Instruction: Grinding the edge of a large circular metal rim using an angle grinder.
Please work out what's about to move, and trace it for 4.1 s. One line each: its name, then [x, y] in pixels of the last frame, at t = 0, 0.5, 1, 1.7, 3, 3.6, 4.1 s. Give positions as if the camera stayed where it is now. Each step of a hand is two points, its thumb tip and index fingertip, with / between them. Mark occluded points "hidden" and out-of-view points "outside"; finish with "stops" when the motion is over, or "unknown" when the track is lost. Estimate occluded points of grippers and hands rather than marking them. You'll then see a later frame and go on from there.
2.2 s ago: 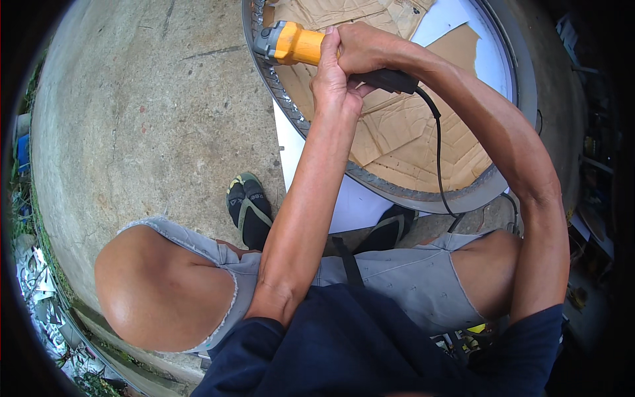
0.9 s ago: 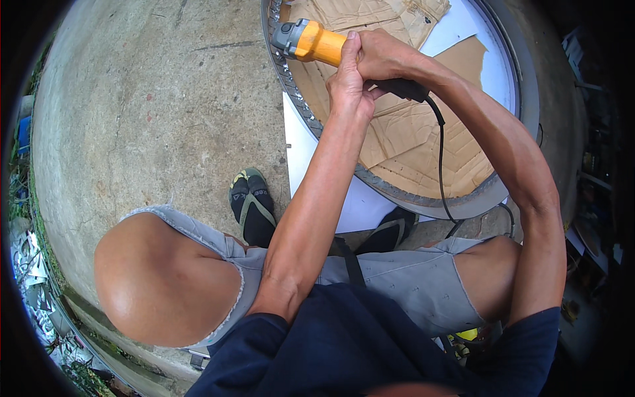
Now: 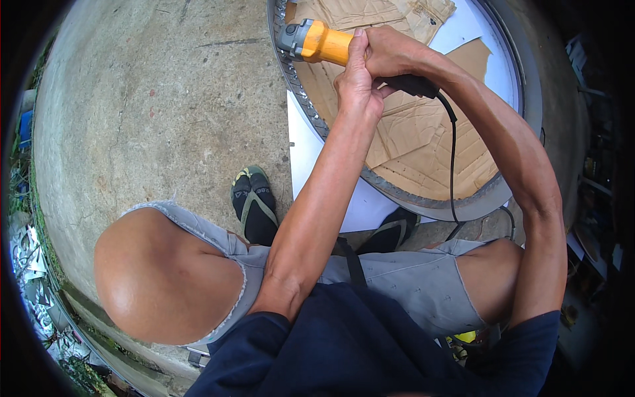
yellow corded angle grinder: [341, 49] [344, 49] [342, 51] [372, 41] [346, 42] stops
left hand: [358, 31]/[371, 43] [359, 33]/[371, 45] [356, 32]/[369, 45] [394, 33]/[399, 44] unknown
right hand: [362, 65]/[367, 55] [364, 66]/[366, 55] [362, 65]/[366, 55] [390, 69]/[391, 57] [361, 58]/[366, 50] stops

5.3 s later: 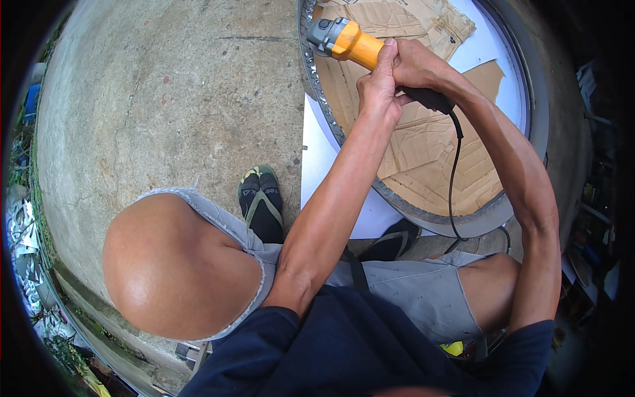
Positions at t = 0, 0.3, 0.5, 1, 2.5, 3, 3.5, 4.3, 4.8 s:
left hand: [391, 42]/[397, 54] [394, 37]/[399, 50] [398, 36]/[402, 52] [390, 39]/[395, 53] [389, 39]/[398, 55] [391, 35]/[399, 50] [390, 41]/[396, 52] [395, 33]/[401, 48] [391, 29]/[399, 45]

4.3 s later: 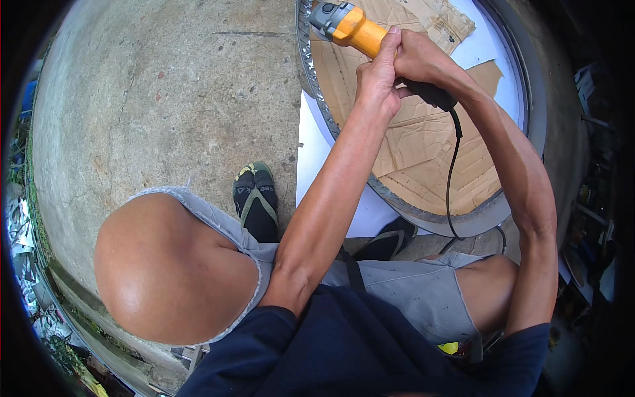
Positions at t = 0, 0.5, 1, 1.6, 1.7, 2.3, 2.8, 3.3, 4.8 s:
yellow corded angle grinder: [374, 41] [369, 39] [370, 41] [367, 40] [377, 39] [368, 40] [368, 40] [367, 39] [362, 30]
left hand: [395, 31]/[400, 46] [391, 27]/[398, 43] [389, 30]/[395, 45] [383, 28]/[389, 41] [393, 29]/[398, 42] [387, 28]/[394, 41] [388, 27]/[394, 40] [388, 28]/[393, 40] [383, 18]/[389, 32]
right hand: [391, 62]/[396, 56] [386, 61]/[389, 53] [385, 59]/[389, 52] [380, 57]/[384, 51] [387, 58]/[391, 51] [384, 57]/[387, 48] [385, 59]/[386, 47] [384, 60]/[386, 49] [379, 50]/[388, 46]

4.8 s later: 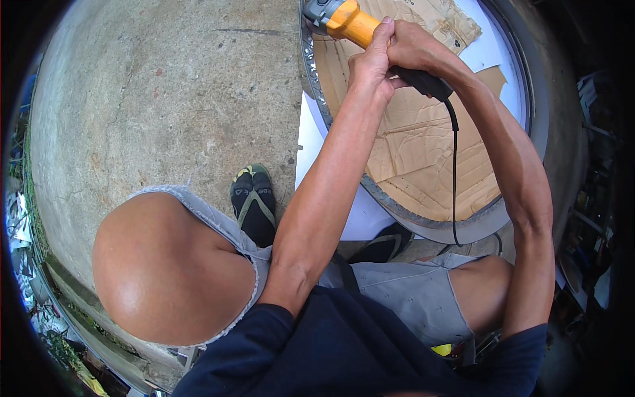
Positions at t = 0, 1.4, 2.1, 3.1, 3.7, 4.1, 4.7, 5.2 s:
yellow corded angle grinder: [366, 32] [368, 33] [365, 38] [373, 35] [444, 55] [466, 52] [400, 39] [376, 46]
left hand: [388, 20]/[394, 34] [391, 23]/[395, 37] [387, 27]/[396, 41] [392, 24]/[394, 38] [465, 47]/[460, 65] [485, 44]/[486, 64] [421, 30]/[423, 48] [397, 33]/[398, 52]
right hand: [382, 53]/[391, 49] [387, 54]/[394, 49] [383, 61]/[388, 50] [382, 55]/[391, 52] [443, 76]/[454, 57] [465, 84]/[474, 58] [407, 72]/[412, 50] [383, 70]/[390, 58]

